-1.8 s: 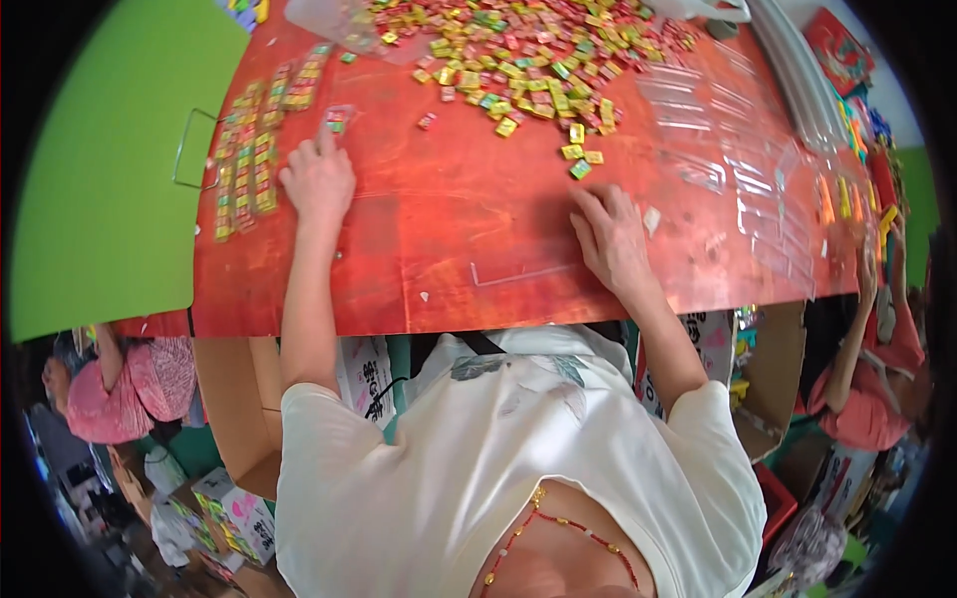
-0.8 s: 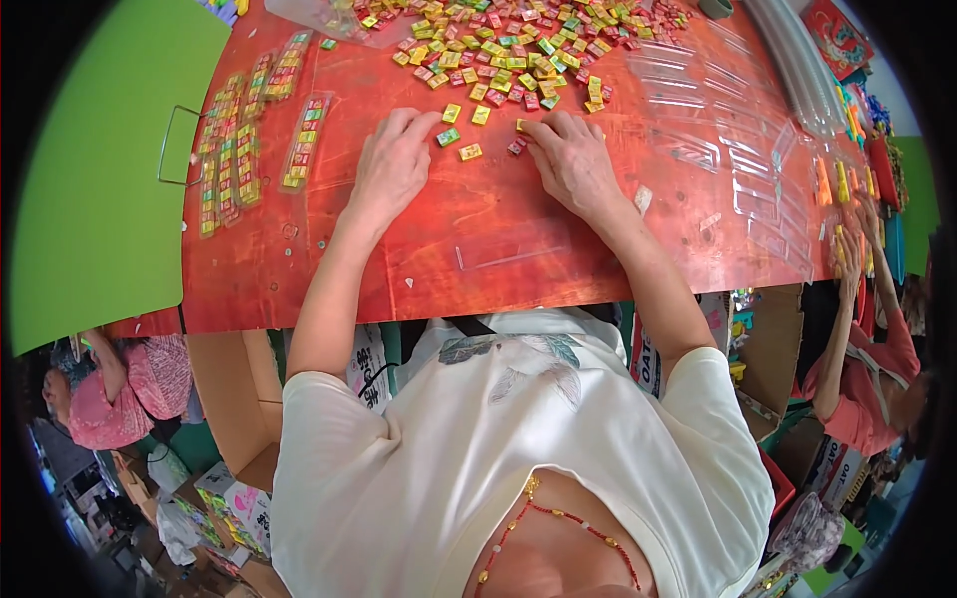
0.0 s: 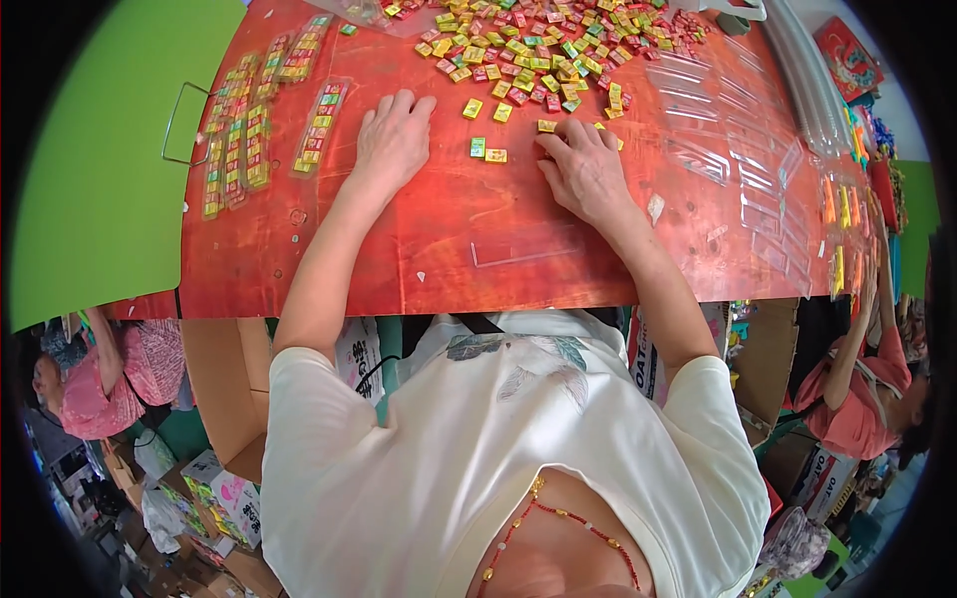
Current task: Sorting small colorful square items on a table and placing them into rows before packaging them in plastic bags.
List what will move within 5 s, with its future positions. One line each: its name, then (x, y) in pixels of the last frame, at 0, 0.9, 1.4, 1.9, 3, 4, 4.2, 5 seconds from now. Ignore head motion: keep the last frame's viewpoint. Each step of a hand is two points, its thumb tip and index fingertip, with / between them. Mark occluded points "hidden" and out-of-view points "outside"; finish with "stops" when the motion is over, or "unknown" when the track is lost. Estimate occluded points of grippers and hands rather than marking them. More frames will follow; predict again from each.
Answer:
row of colorful wrapped squares: hidden hidden hidden hidden (533, 146) (522, 147) (522, 149) (535, 242)
green wrapped square: (477, 147) (475, 146) (480, 147) (495, 146) (500, 145) (495, 146) (495, 146) (513, 254)
left hand: (428, 126)/(430, 102) (470, 162)/(459, 135) (497, 168)/(497, 144) (512, 170)/(510, 143) (513, 167)/(503, 144) (505, 170)/(503, 139) (506, 167)/(503, 147) (506, 258)/(504, 205)
right hand: (546, 163)/(541, 139) (533, 159)/(542, 142) (532, 157)/(540, 147) (542, 148)/(554, 139) (558, 154)/(570, 150) (534, 160)/(532, 133) (536, 157)/(534, 135) (567, 253)/(567, 214)

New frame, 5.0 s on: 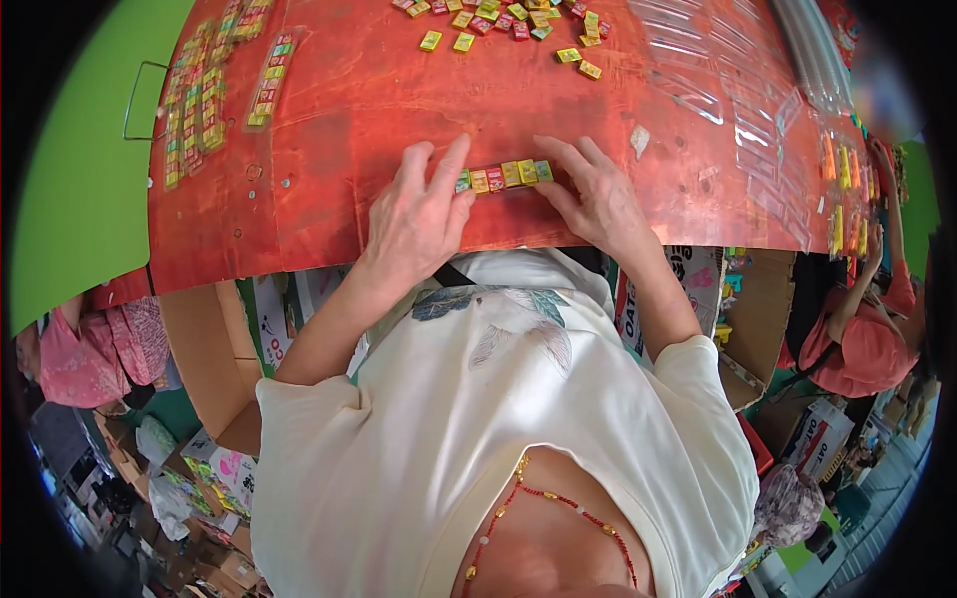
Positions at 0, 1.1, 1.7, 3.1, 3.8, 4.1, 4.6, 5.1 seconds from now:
clear plastic tray: (502, 178) (497, 169) (474, 171) (219, 89) hidden hidden hidden hidden
left hand: (470, 195)/(465, 137) (489, 184)/(476, 117) (466, 196)/(462, 140) (254, 85)/(231, 60) (452, 84)/(457, 32) (449, 70)/(466, 42) (403, 112)/(407, 75) (393, 126)/(397, 94)
right hand: (540, 188)/(539, 146) (519, 176)/(523, 168) (495, 178)/(486, 155) (543, 155)/(538, 132) (516, 72)/(511, 42) (515, 69)/(500, 42) (509, 108)/(506, 85) (498, 119)/(505, 97)

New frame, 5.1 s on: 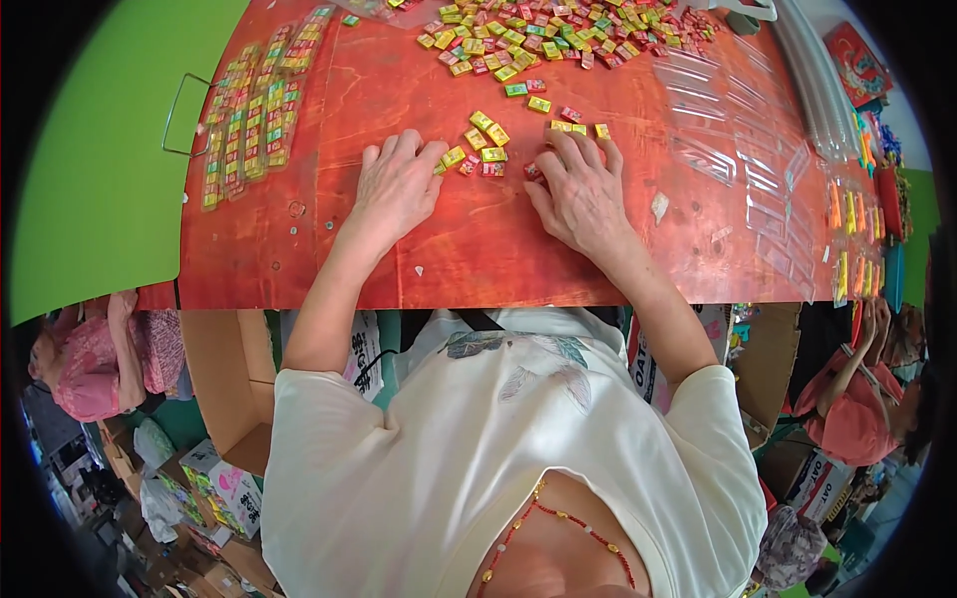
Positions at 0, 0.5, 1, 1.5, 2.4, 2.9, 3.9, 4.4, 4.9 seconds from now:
left hand: (434, 180)/(440, 149) (426, 182)/(426, 156) (427, 189)/(441, 160) (454, 195)/(456, 161) (478, 181)/(475, 154) (481, 174)/(483, 146) (476, 208)/(475, 175) (484, 198)/(484, 170) (484, 198)/(483, 168)
right hand: (534, 183)/(542, 162) (478, 182)/(478, 155) (480, 173)/(467, 153) (489, 173)/(481, 151) (502, 165)/(501, 142) (513, 225)/(513, 194) (502, 200)/(495, 178) (536, 210)/(540, 187) (508, 189)/(521, 165)

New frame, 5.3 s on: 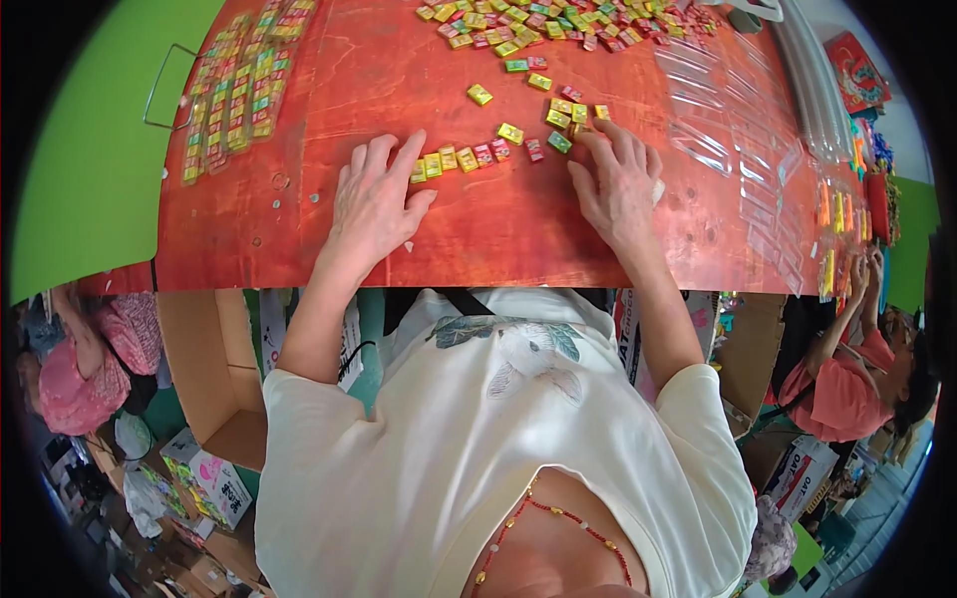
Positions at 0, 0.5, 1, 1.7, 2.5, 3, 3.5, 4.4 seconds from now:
clear plastic tray: hidden hidden (708, 125) (584, 176) (527, 169) (515, 178) (509, 176) (529, 170)
clear plastic tray: hidden hidden hidden (600, 216) (579, 182) (556, 201) (543, 219) (543, 219)
clear plastic tray: hidden hidden hidden (609, 247) (561, 223) (543, 234) (545, 261) (545, 261)
row of yellow and red squares: (456, 160) (462, 160) (455, 161) (470, 157) (492, 139) (487, 140) (490, 140) (527, 173)
left hand: (425, 191)/(417, 133) (425, 197)/(425, 143) (427, 193)/(421, 144) (440, 189)/(436, 139) (469, 163)/(467, 129) (443, 166)/(431, 142) (455, 165)/(449, 126) (502, 190)/(500, 169)
right hand: (575, 165)/(581, 134) (538, 199)/(533, 157) (673, 124)/(697, 101) (554, 235)/(568, 190) (500, 203)/(508, 159) (484, 248)/(494, 193) (543, 140)/(542, 117) (560, 177)/(565, 157)

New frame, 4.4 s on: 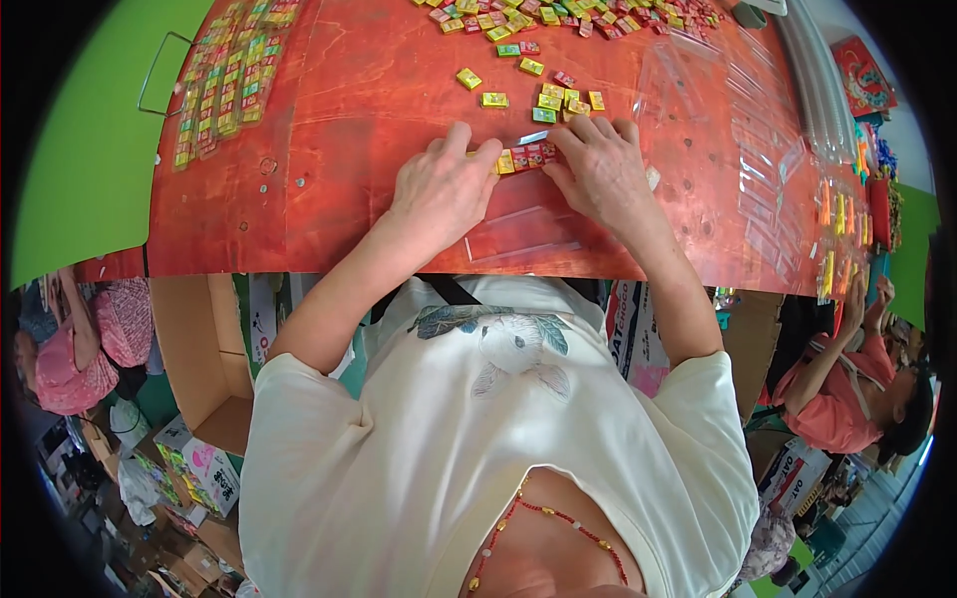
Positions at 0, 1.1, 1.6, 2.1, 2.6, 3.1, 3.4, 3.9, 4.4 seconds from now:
clear plastic tray: (520, 155) (514, 165) (504, 171) (501, 174) (507, 172) (503, 178) (503, 179) (505, 177) (509, 148)
row of yellow and red squares: (517, 158) (508, 167) (499, 173) (498, 176) (505, 173) (499, 179) (500, 180) (504, 177) (506, 148)
left hand: (490, 175)/(490, 153) (475, 201)/(468, 169) (478, 202)/(473, 161) (484, 203)/(484, 170) (484, 202)/(484, 170) (485, 202)/(482, 161) (486, 202)/(491, 162) (488, 201)/(491, 162) (478, 182)/(475, 142)
right hand: (552, 163)/(557, 143) (571, 162)/(577, 131) (525, 180)/(524, 152) (514, 185)/(507, 155) (527, 171)/(526, 154) (515, 178)/(510, 160) (511, 170)/(508, 155) (523, 168)/(521, 157) (565, 143)/(563, 130)

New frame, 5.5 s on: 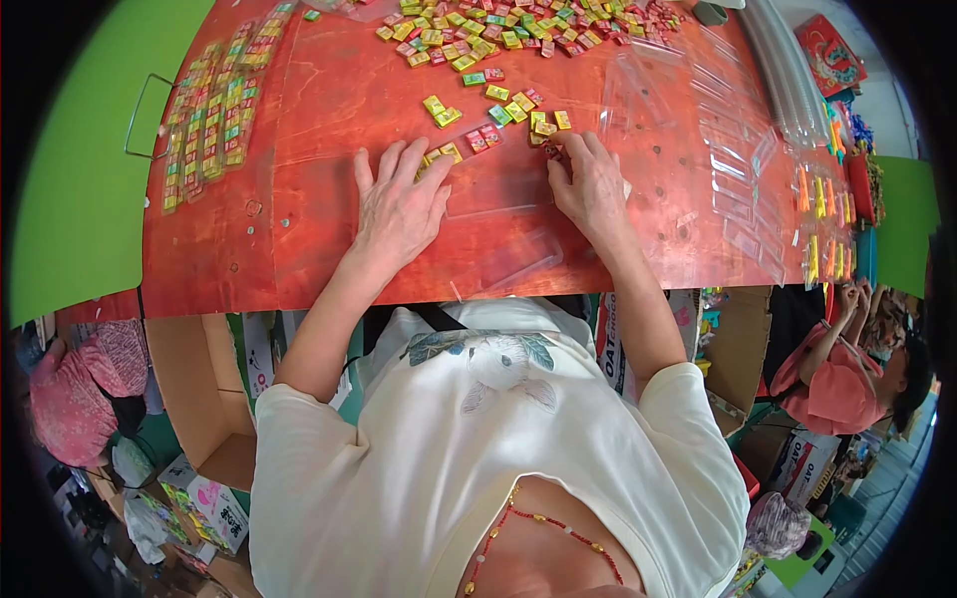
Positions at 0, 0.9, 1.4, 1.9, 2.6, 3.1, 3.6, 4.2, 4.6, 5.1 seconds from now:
clear plastic tray: (501, 196) (501, 196) (501, 196) (501, 196) (494, 211) stops
green wrapped square: (499, 114) (499, 114) (502, 116) (472, 155) stops
left hand: (443, 190)/(445, 157) (410, 136)/(416, 114) (421, 179)/(417, 144) (431, 188)/(425, 148) (429, 186)/(422, 146) (441, 186)/(441, 131) (425, 142)/(429, 109) (438, 170)/(435, 139) stops
right hand: (554, 162)/(555, 140) (516, 122)/(510, 109) (518, 120)/(505, 101) (492, 163)/(485, 138) (487, 183)/(475, 150) (495, 240)/(490, 206) (514, 155)/(510, 134) (496, 141)/(494, 121) (466, 164)/(460, 130) (469, 161)/(460, 131)

